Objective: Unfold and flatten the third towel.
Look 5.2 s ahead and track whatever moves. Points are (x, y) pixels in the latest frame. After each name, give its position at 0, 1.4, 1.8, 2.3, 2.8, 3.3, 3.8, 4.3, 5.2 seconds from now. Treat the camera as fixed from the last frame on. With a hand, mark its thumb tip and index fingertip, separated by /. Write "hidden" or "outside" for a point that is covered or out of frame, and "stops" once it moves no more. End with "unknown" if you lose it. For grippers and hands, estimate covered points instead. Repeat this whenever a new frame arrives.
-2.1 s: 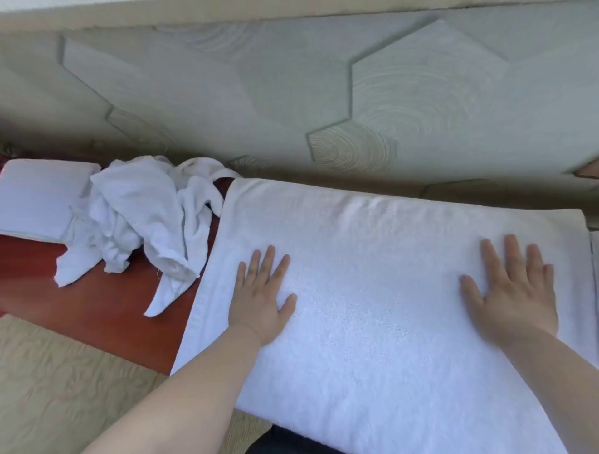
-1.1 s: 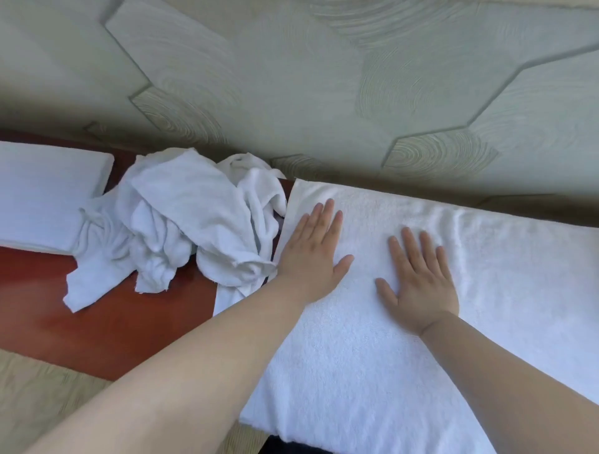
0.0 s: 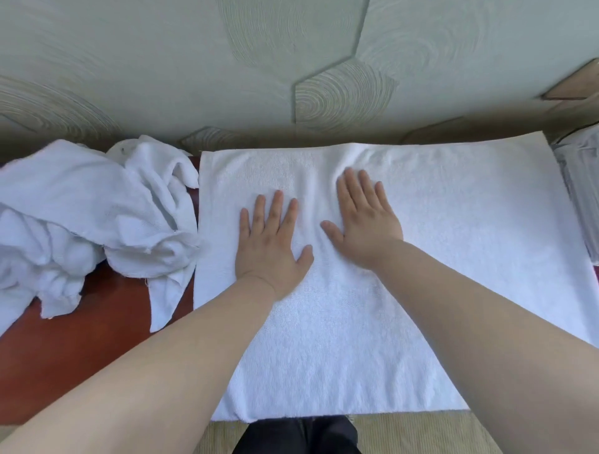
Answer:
large white towel: (393, 281) (406, 313) (413, 319) (404, 287) (397, 282) (387, 279) (383, 281) (377, 282) (399, 275)
left hand: (305, 243)/(287, 199) (174, 449)/(129, 427) (269, 390)/(237, 349) (315, 308)/(294, 267) (284, 180)/(270, 146) (291, 196)/(284, 157) (251, 165)/(227, 136) (347, 202)/(328, 166) (408, 226)/(396, 185)
right hand: (328, 218)/(349, 176) (315, 384)/(320, 330) (322, 404)/(325, 349) (367, 264)/(373, 227) (365, 268)/(372, 228) (317, 189)/(327, 155) (325, 183)/(334, 151) (460, 184)/(467, 153) (507, 189)/(523, 162)

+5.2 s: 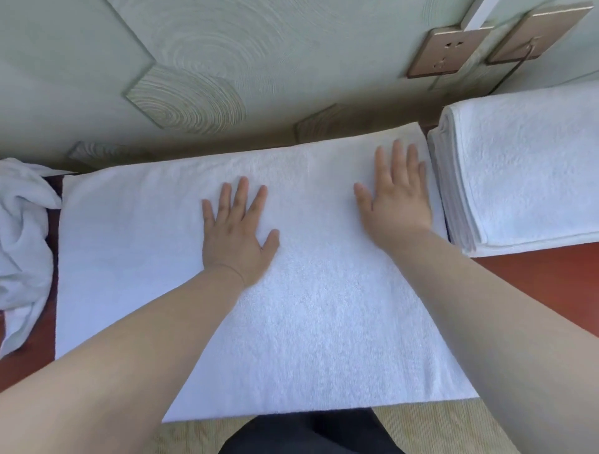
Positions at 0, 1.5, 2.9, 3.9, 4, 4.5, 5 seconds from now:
large white towel: (262, 281) (246, 321) (267, 329) outside outside outside outside
left hand: (272, 229)/(259, 188) (178, 417)/(152, 379) outside outside outside outside outside
right hand: (363, 184)/(387, 152) (416, 422)/(455, 387) (403, 431)/(410, 417) outside outside outside outside

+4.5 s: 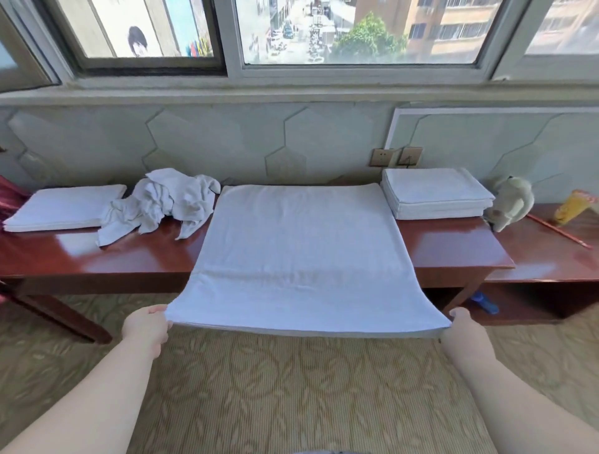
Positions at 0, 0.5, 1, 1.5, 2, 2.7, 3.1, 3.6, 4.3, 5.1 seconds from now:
left hand: (160, 322)/(167, 309) (154, 298)/(164, 285) (157, 305)/(166, 303) (167, 321)/(171, 322) (181, 320)/(177, 329) (175, 320)/(178, 314) (171, 314)/(172, 319) (179, 309)/(171, 307) (185, 305)/(181, 310) (189, 328)/(188, 335)
right hand: (455, 335)/(452, 315) (470, 304)/(451, 301) (468, 302)/(460, 294) (454, 312)/(449, 309) (450, 315)/(445, 310) (454, 319)/(446, 311) (458, 321)/(450, 314) (456, 319)/(447, 313) (458, 320)/(449, 313) (451, 316)/(443, 309)

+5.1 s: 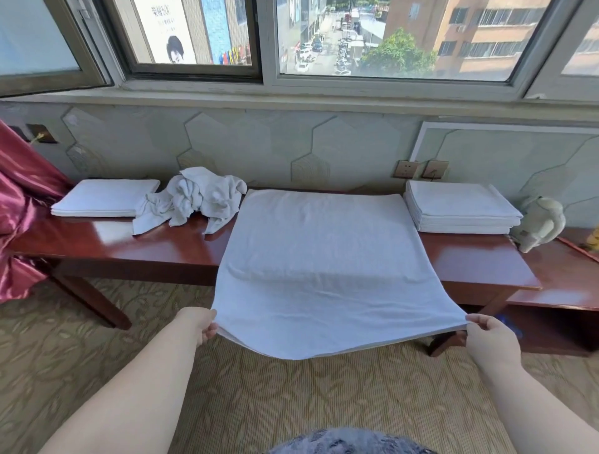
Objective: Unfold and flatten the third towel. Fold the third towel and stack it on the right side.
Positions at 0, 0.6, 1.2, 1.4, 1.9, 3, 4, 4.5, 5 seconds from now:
large white towel: (329, 270) (330, 267) (327, 267) (327, 268) (323, 264) (340, 239) (324, 210) (327, 213) (327, 219)
left hand: (212, 317)/(211, 323) (188, 319)/(195, 320) (180, 305)/(180, 312) (190, 301)/(186, 323) (189, 280)/(195, 293) (191, 228)/(191, 230) (232, 173)/(233, 178) (247, 174)/(247, 179) (265, 191)/(262, 183)
right hand: (472, 328)/(464, 320) (489, 343)/(481, 333) (494, 346)/(483, 334) (493, 348)/(482, 334) (492, 332)/(478, 325) (495, 253)/(484, 256) (426, 180)/(427, 183) (406, 184)/(403, 189) (394, 196)/(399, 192)

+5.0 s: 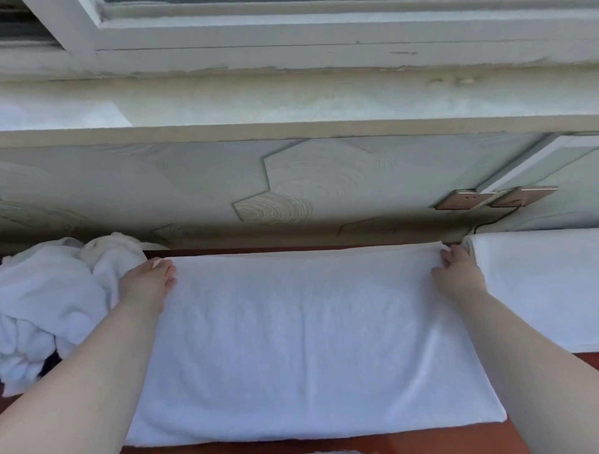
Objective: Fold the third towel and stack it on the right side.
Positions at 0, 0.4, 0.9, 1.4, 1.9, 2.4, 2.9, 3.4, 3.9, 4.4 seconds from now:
large white towel: (314, 342) (309, 340) (289, 334) (247, 362) (253, 360) (249, 361) (249, 367) (245, 371) (242, 368) (241, 365)
left hand: (187, 273)/(181, 248) (162, 265)/(165, 258) (163, 341)/(151, 323) (136, 431)/(131, 439) (143, 443)/(142, 424) (129, 431)/outside (126, 444)/outside (130, 450)/outside outside outside
right hand: (440, 269)/(447, 248) (399, 270)/(411, 245) (197, 276)/(195, 258) (160, 261)/(168, 262) (163, 264)/(172, 257) (162, 264)/(171, 258) (159, 275)/(167, 272) (158, 284)/(165, 269) (149, 277)/(159, 273) (148, 286)/(153, 281)

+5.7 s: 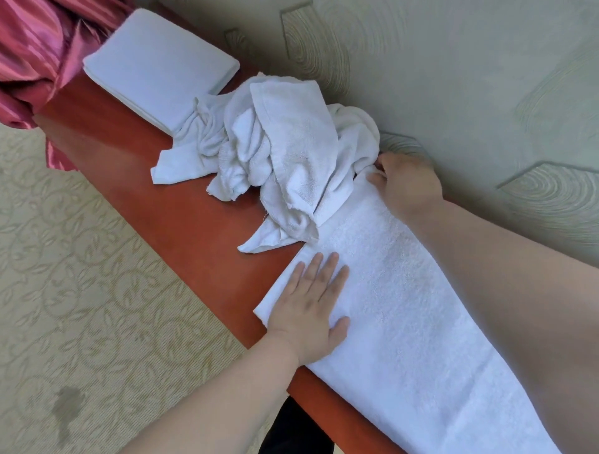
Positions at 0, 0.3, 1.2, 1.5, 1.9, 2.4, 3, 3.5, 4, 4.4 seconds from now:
large white towel: (421, 342) (441, 346) (487, 362) (492, 371) (491, 371) (486, 367) (486, 360) (486, 358) (492, 367) (498, 370)
left hand: (342, 313)/(339, 265) (343, 320)/(341, 267) (369, 259)/(352, 217) (403, 228)/(409, 191) (409, 232)/(408, 188) (407, 232)/(407, 188) (406, 227)/(396, 179) (416, 229)/(418, 186) (519, 318)/(534, 269) (522, 319)/(538, 269)
right hand: (373, 173)/(385, 173) (351, 214)/(361, 184) (397, 269)/(405, 236) (445, 249)/(453, 216) (517, 273)/(538, 271) (527, 281)/(543, 292) (540, 259)/(552, 275) (551, 269)/(579, 299) (563, 280)/(582, 311) outside

